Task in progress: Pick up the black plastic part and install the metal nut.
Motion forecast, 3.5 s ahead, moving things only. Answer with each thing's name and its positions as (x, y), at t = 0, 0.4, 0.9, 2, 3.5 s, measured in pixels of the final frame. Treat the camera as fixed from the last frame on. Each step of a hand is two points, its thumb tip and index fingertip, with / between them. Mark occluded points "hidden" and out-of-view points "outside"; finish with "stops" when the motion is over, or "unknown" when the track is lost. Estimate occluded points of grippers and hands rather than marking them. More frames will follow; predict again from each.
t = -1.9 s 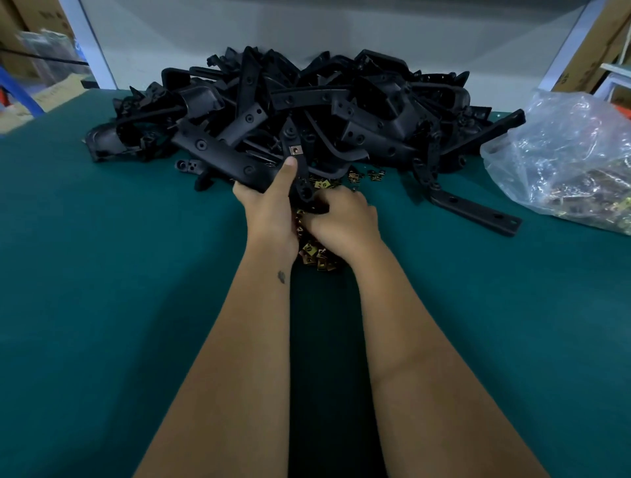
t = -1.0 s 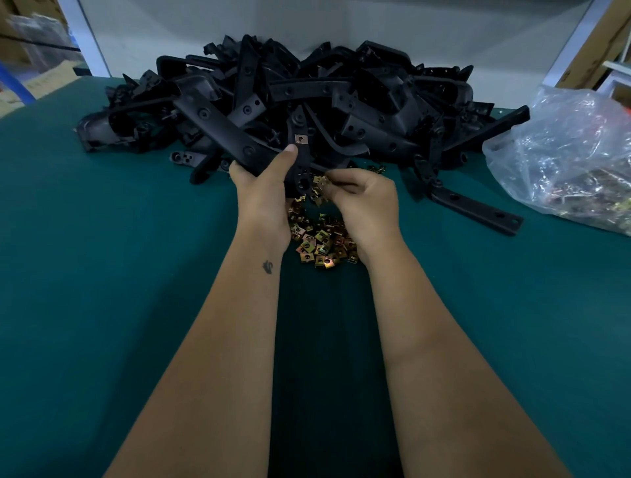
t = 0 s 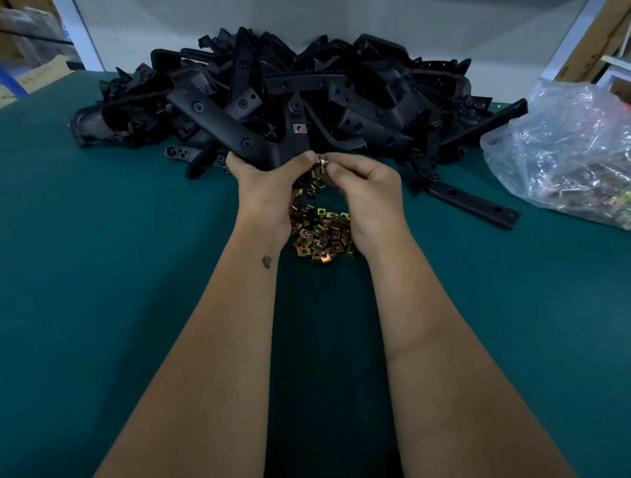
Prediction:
black plastic bracket: (254, 146) (256, 148) (276, 143) (289, 139) (275, 145)
brass clip nut: (321, 163) (326, 164) (328, 164) (341, 161) (327, 159)
left hand: (316, 159)/(268, 145) (311, 157)/(268, 145) (312, 166)/(295, 133) (330, 175)/(301, 134) (311, 162)/(287, 137)
right hand: (327, 170)/(324, 157) (324, 176)/(328, 157) (329, 168)/(325, 155) (339, 165)/(346, 151) (338, 151)/(336, 152)

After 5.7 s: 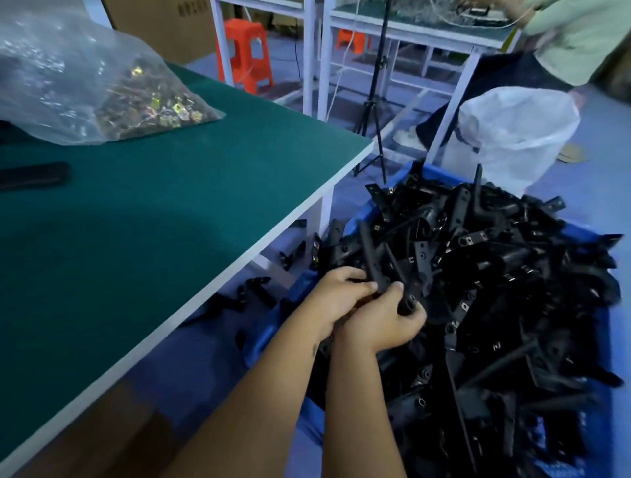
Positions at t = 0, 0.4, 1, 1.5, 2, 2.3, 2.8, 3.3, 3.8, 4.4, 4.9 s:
black plastic bracket: (25, 176) (25, 176) (25, 176) (3, 174) outside outside outside outside outside outside outside
left hand: (377, 282)/(377, 279) (373, 268)/(381, 274) outside outside outside outside outside outside outside outside outside

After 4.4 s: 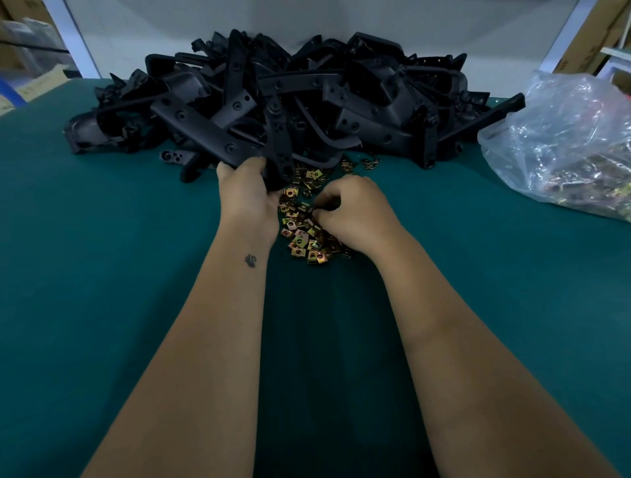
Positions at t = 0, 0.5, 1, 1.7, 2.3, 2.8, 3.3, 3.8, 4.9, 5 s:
black plastic bracket: (237, 150) (267, 146) (282, 145) (288, 146) (296, 148) (277, 144) (269, 148) (268, 150) (279, 143) (279, 144)
brass clip nut: (340, 155) (342, 158) (344, 147) (348, 147) (351, 156) (327, 136) (320, 140) (314, 133) (327, 124) (328, 125)
brass clip nut: hidden hidden hidden hidden hidden hidden (335, 209) (338, 168) (339, 162) (340, 161)
left hand: (265, 166)/(255, 154) (303, 156)/(292, 144) (321, 160)/(308, 147) (331, 164)/(317, 150) (340, 171)/(317, 151) (321, 156)/(303, 144) (316, 155)/(291, 148) (309, 151)/(296, 146) (320, 162)/(309, 138) (321, 162)/(308, 139)
right hand: (313, 211)/(310, 206) (343, 165)/(344, 150) (347, 155)/(345, 150) (352, 147)/(346, 156) (355, 152)/(351, 161) (343, 156)/(332, 171) (332, 211)/(330, 203) (349, 170)/(339, 163) (340, 163)/(336, 160) (343, 161)/(339, 159)

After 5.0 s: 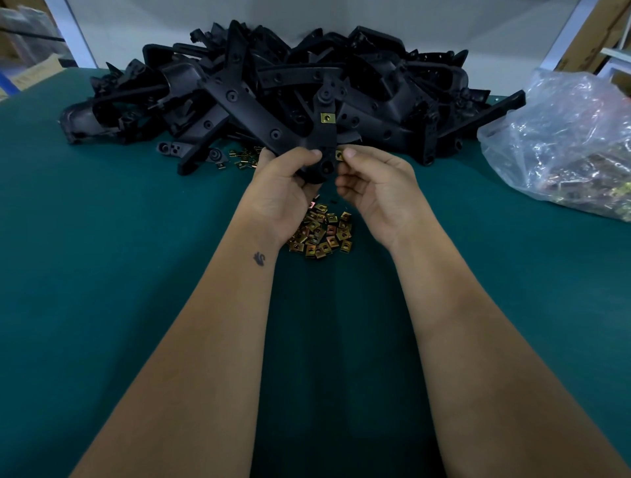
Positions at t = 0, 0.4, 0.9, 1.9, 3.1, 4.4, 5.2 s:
black plastic bracket: (278, 136) (280, 136) (280, 136) (297, 132) (283, 132) (285, 135) (301, 148)
brass clip nut: (327, 118) (329, 120) (330, 121) (353, 125) (337, 109) (340, 113) (362, 139)
brass clip nut: (339, 155) (340, 155) (337, 157) (352, 156) (347, 145) (346, 149) (345, 143)
left hand: (320, 156)/(307, 132) (322, 157)/(307, 135) (322, 157)/(307, 134) (340, 164)/(319, 142) (324, 162)/(318, 132) (324, 169)/(320, 129) (301, 140)/(300, 134)
right hand: (342, 156)/(338, 153) (343, 155)/(340, 152) (336, 161)/(335, 159) (343, 156)/(355, 167) (332, 142)/(335, 178) (324, 150)/(346, 177) (345, 140)/(348, 145)

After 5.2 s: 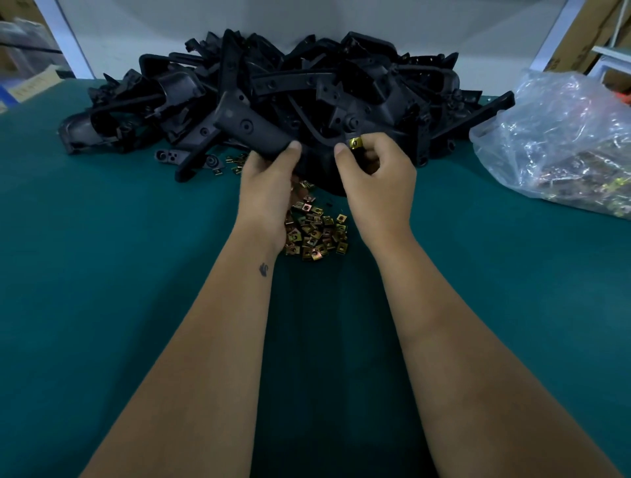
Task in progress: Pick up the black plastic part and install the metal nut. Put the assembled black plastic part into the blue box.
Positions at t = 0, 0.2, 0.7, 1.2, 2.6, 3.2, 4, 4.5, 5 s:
black plastic bracket: (296, 153) (282, 157) (382, 176) outside hidden hidden hidden hidden hidden
black plastic bracket: hidden hidden hidden hidden hidden hidden (343, 152) (312, 135) (176, 141)
brass clip nut: (355, 143) (320, 117) (416, 131) outside hidden hidden hidden hidden hidden
brass clip nut: (338, 147) (338, 145) (444, 147) outside hidden hidden hidden hidden hidden
left hand: (295, 146)/(295, 139) (271, 150)/(269, 149) (336, 159)/(328, 152) outside outside (295, 175)/(312, 161) (287, 167)/(299, 157) (318, 150)/(309, 149) (204, 160)/(197, 159)
right hand: (338, 144)/(341, 149) (314, 169)/(315, 162) (425, 175)/(427, 187) outside outside (378, 189)/(376, 174) (350, 142)/(348, 145) (349, 161)/(361, 152) (361, 166)/(354, 157)

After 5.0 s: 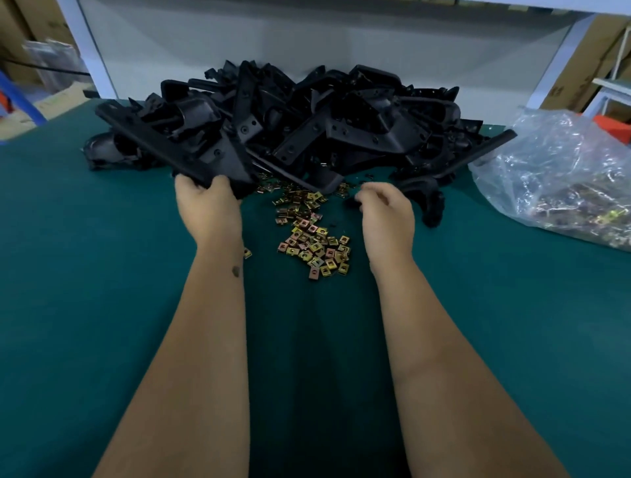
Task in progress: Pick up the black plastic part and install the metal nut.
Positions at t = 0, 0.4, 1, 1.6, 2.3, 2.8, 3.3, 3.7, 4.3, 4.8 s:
black plastic bracket: (192, 163) (244, 167) (250, 172) (255, 170) (275, 166) (281, 164) (284, 164) (285, 164) (292, 164) (296, 163)
left hand: (216, 181)/(211, 180) (267, 176)/(264, 172) (276, 187)/(272, 175) (279, 187)/(275, 173) (301, 173)/(301, 169) (315, 168)/(305, 166) (320, 171)/(310, 167) (321, 173)/(312, 169) (333, 174)/(313, 167) (335, 179)/(312, 160)
right hand: (364, 191)/(358, 182) (334, 203)/(331, 182) (314, 221)/(306, 217) (303, 218)/(301, 215) (348, 179)/(344, 173) (340, 182)/(347, 174) (346, 178)/(346, 171) (337, 181)/(338, 172) (343, 178)/(349, 170) (337, 179)/(345, 171)

